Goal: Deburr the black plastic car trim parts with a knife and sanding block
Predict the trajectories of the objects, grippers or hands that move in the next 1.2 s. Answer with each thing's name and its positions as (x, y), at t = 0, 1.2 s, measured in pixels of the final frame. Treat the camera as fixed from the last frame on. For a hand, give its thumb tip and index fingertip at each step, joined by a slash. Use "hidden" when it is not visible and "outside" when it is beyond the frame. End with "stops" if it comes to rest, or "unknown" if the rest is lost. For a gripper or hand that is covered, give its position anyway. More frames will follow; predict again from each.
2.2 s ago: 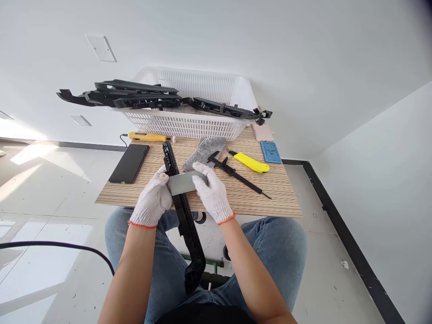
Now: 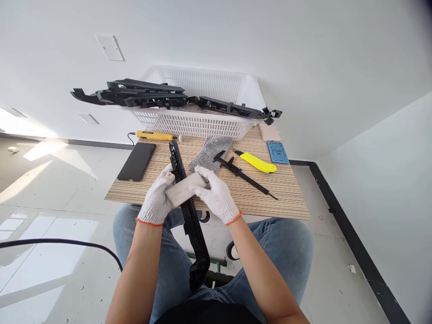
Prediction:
grey and white sanding block: (186, 189) (197, 180)
right hand: (195, 182)/(198, 164) (205, 175)/(210, 163)

